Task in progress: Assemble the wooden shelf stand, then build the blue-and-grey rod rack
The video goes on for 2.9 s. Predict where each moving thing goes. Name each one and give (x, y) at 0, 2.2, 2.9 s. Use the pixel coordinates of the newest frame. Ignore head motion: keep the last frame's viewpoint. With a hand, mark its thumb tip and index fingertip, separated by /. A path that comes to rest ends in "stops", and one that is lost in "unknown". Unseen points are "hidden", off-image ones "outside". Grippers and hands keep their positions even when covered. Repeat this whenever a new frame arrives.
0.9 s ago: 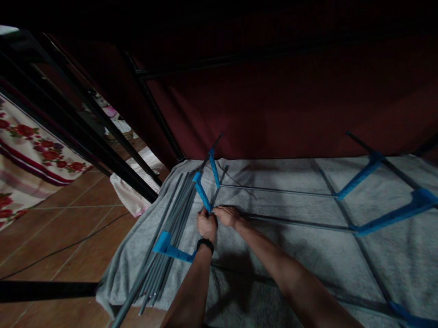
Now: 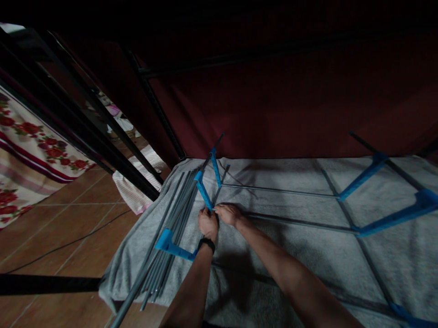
blue-and-grey rod rack frame: (291, 221) (269, 207) (272, 206)
right hand: (216, 212)/(213, 213) (356, 200)/(355, 193) (357, 207)/(360, 203)

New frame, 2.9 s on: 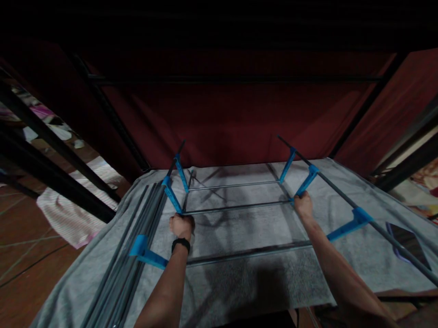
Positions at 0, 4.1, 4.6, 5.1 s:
right hand: (297, 198)/(299, 194) (212, 192)/(215, 193) (213, 194)/(212, 190) (244, 238)/(240, 235)

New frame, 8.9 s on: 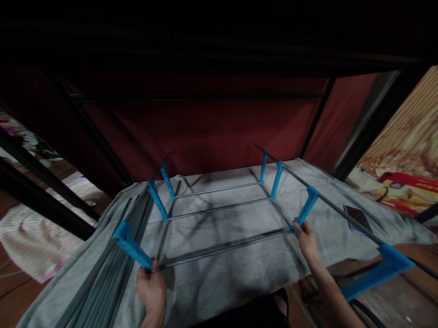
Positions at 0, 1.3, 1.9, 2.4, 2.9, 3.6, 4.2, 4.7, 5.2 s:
blue-and-grey rod rack frame: (222, 210) (233, 204) (225, 209) (225, 213) (225, 212) (227, 213) stops
left hand: (155, 263)/(154, 266) (168, 247)/(167, 251) (162, 262)/(160, 266) (160, 268)/(159, 271) (162, 266)/(159, 271) (165, 265)/(159, 268) stops
right hand: (295, 223)/(294, 222) (307, 221)/(306, 220) (298, 225)/(297, 223) (298, 232)/(297, 229) (297, 235)/(301, 228) (259, 300)/(251, 277) (258, 287)/(248, 273) (247, 326)/(233, 317) unknown

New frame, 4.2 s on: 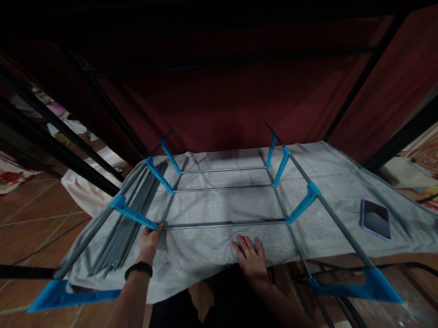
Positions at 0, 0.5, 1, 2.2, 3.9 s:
right hand: (239, 257)/(232, 245) (220, 283)/(209, 273) unknown

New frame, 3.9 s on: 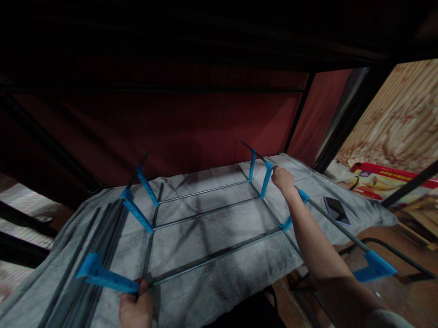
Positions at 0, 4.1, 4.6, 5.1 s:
right hand: (276, 173)/(275, 171) (265, 177)/(274, 171) (266, 177)/(274, 170) (235, 199)/(233, 191)

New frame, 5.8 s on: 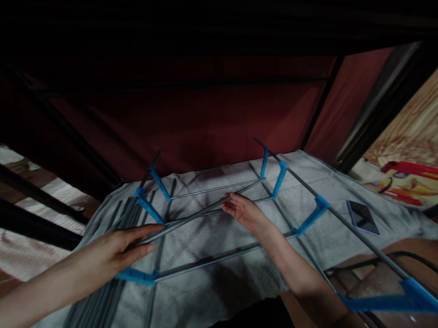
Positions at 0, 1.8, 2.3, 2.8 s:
grey metal rod: (183, 222) (201, 171) (202, 170) hidden
left hand: (153, 244)/(167, 230) (218, 169)/(219, 165) (218, 168)/(219, 163) unknown
right hand: (230, 194)/(228, 196) (264, 152)/(263, 152) stops

